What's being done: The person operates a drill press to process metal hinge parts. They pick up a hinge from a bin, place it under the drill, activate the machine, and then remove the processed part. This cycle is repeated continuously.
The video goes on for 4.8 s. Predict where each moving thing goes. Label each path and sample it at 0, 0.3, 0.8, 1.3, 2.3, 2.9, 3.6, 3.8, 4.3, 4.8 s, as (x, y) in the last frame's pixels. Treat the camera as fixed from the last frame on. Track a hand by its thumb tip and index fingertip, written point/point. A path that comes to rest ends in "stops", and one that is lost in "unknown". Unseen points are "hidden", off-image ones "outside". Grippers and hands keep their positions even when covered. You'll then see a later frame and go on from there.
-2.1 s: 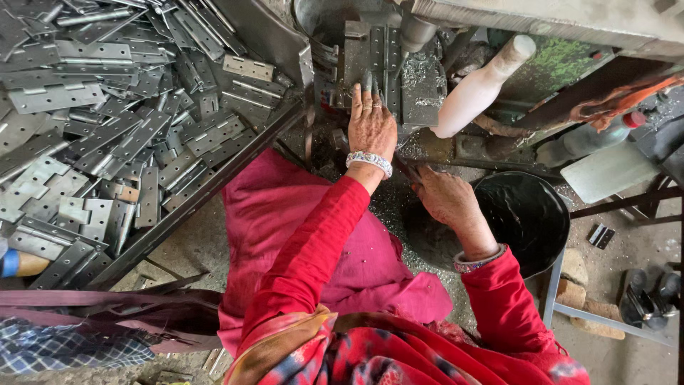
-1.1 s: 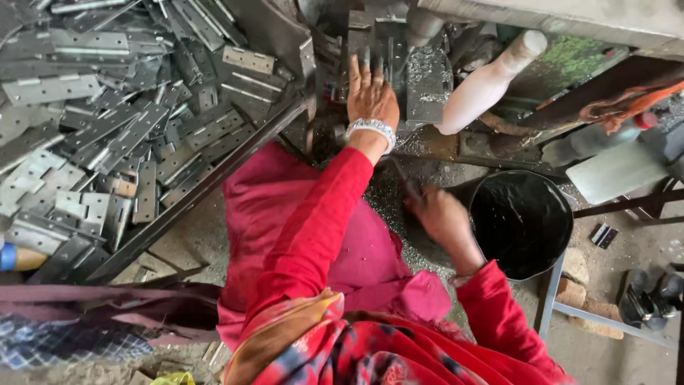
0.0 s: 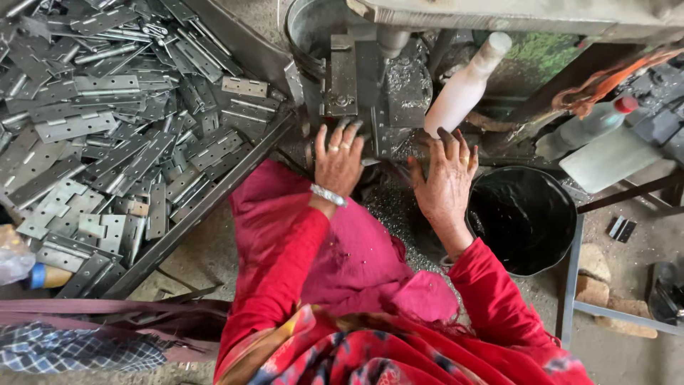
bent metal lever handle: (398, 168) (399, 175) (392, 166) (390, 159) (393, 184) (391, 195) (397, 190) (398, 192) (402, 199) (400, 192)
steel hinge: (371, 130) (372, 89) (367, 104) (369, 105) (369, 96) (367, 88) (367, 85) (365, 76) (372, 70) hidden
left hand: (368, 153)/(364, 135) (381, 100)/(378, 89) (371, 131)/(366, 122) (381, 131)/(368, 118) (373, 127)/(361, 115) (369, 109)/(363, 96) (370, 113)/(361, 101) (373, 106)/(363, 90) (373, 103)/(363, 88) (385, 106)/(370, 84)
right hand: (410, 161)/(428, 139) (412, 162)/(426, 142) (409, 164)/(424, 151) (405, 166)/(420, 161) (397, 199)/(415, 198) (397, 206)/(410, 206) (396, 209)/(413, 205) (395, 212)/(410, 207) (398, 219)/(412, 214) (394, 217)/(404, 213)

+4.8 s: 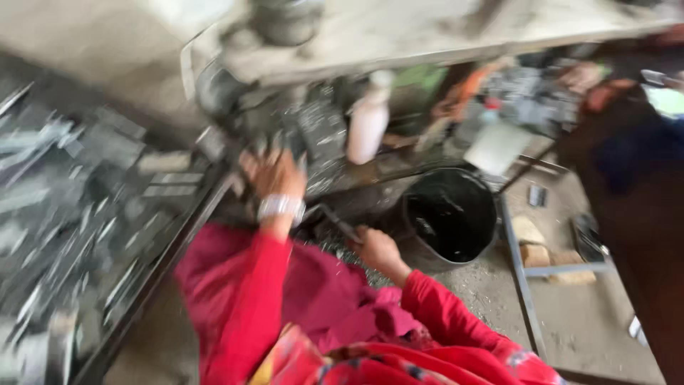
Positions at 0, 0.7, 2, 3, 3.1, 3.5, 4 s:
bent metal lever handle: (337, 221) (346, 194) (346, 194) (346, 194) (342, 197) (325, 199) (329, 195)
left hand: (308, 153)/(290, 138) (376, 280)/(377, 272) (356, 289)/(356, 284) (348, 292)/(350, 290) (347, 293)/(352, 287) (354, 290)/(356, 286) (347, 284)/(348, 281)
right hand: (353, 245)/(361, 238) (549, 197)/(532, 180) (523, 213)/(528, 206) (409, 195)/(408, 178) (367, 190)/(362, 181) (350, 188)/(338, 174) (360, 181)/(345, 167)

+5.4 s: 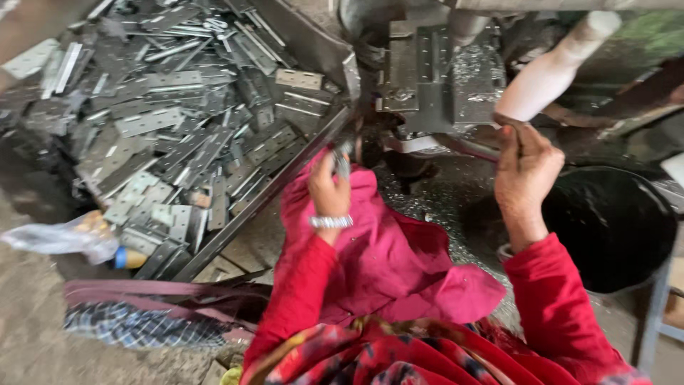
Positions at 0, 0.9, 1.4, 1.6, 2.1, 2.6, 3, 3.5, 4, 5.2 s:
bent metal lever handle: (465, 147) (472, 170) (453, 173) (458, 162) (456, 168) (456, 169) (447, 163) (466, 152) (466, 152) (447, 191)
steel hinge: (307, 99) (308, 113) (303, 127) (308, 123) (352, 107) (425, 102) (427, 84) (438, 89) (434, 85) (413, 51)
left hand: (343, 161)/(340, 152) (318, 116)/(295, 100) (300, 130)/(295, 131) (301, 120)/(296, 103) (339, 127)/(345, 115) (432, 134)/(419, 104) (420, 123)/(415, 116) (421, 121)/(416, 121) (420, 116)/(419, 101) (426, 100)/(419, 89)
right hand: (507, 133)/(502, 128) (508, 169)/(501, 154) (482, 175)/(478, 161) (490, 173)/(487, 165) (507, 172)/(499, 162) (483, 181)/(477, 174) (459, 182)/(476, 172) outside outside (447, 204)/(467, 193)

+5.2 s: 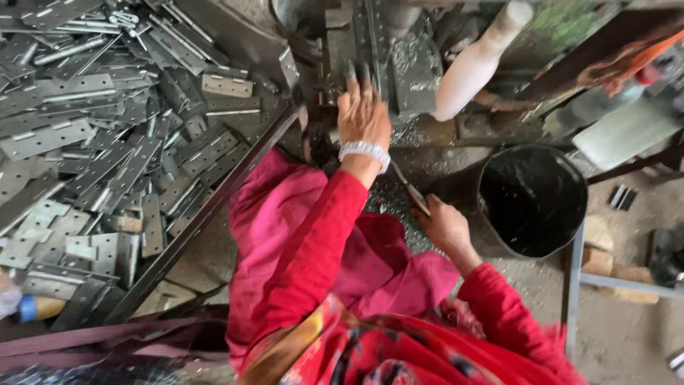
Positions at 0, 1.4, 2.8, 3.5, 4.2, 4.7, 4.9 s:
bent metal lever handle: (411, 192) (417, 159) (415, 189) (413, 199) (412, 177) (438, 175) (400, 157)
steel hinge: (371, 53) (389, 136) (380, 91) (381, 70) (388, 52) hidden hidden
left hand: (386, 103)/(379, 91) (372, 165)/(366, 149) (387, 115)/(378, 99) (385, 99)/(374, 84) (391, 90)/(383, 81) (335, 123)/(324, 128) (253, 140)/(235, 114)
right hand: (412, 206)/(430, 194) (421, 155)/(438, 137) (416, 207)/(434, 203) (412, 213)/(430, 206) (417, 206)/(437, 197) (444, 197)/(453, 186) (431, 156)/(441, 160)

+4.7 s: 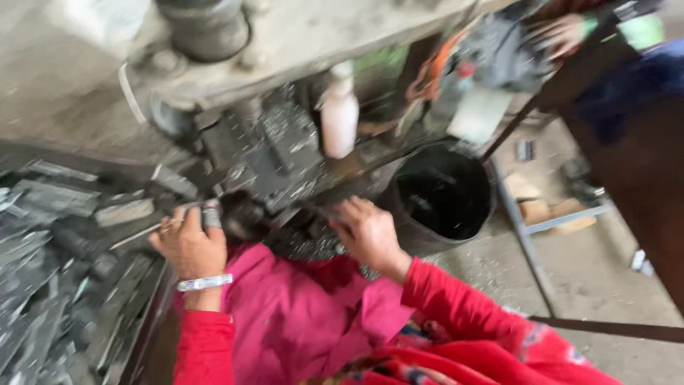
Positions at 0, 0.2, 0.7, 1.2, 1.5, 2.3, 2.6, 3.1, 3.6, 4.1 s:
bent metal lever handle: (315, 211) (269, 216) (275, 213) (267, 211) (269, 212) (269, 214) (280, 214) (278, 216) (289, 221) (310, 225)
steel hinge: (136, 237) (136, 237) (120, 261) (104, 246) (103, 252) (231, 227) (225, 182) (224, 180) (220, 169) (215, 158)
left hand: (201, 213)/(193, 222) (126, 270)/(90, 257) (126, 276)/(92, 266) (112, 256)/(88, 251) (105, 262)/(91, 248) (248, 203)/(235, 188) (255, 181)/(242, 176) (254, 197)/(243, 199) (248, 182)/(237, 177) (243, 186)/(236, 176)
right hand: (325, 228)/(327, 216) (288, 206)/(298, 205) (292, 208)/(294, 203) (288, 206)/(291, 203) (286, 207)/(289, 203) (291, 202)/(294, 200) (292, 201)/(294, 199) (294, 207)/(296, 204) (306, 216)/(309, 210) (329, 236)/(341, 224)

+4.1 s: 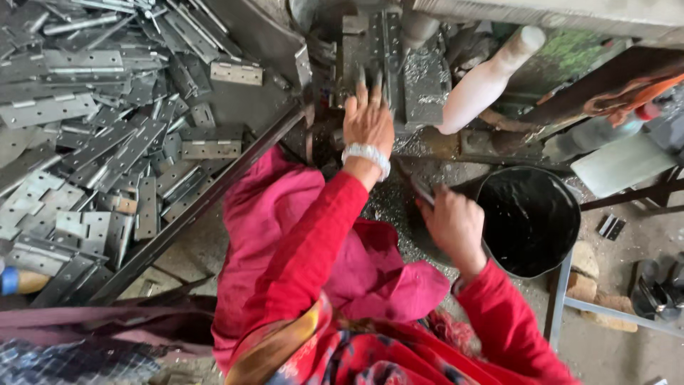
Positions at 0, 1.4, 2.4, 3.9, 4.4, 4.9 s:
bent metal lever handle: (413, 185) (409, 190) (418, 178) (403, 198) stops
steel hinge: (385, 73) (386, 41) (391, 111) (377, 81) (377, 69) (365, 73)
left hand: (383, 114)/(380, 101) (385, 72)/(382, 57) (399, 119)/(392, 110) (378, 119)/(373, 105) (378, 105)/(372, 87) (379, 98)/(376, 90)
right hand: (424, 206)/(441, 203) (412, 207)/(419, 188) (430, 164)/(442, 164) (401, 211)/(415, 206) (399, 217)/(416, 217) (402, 221)/(418, 221)

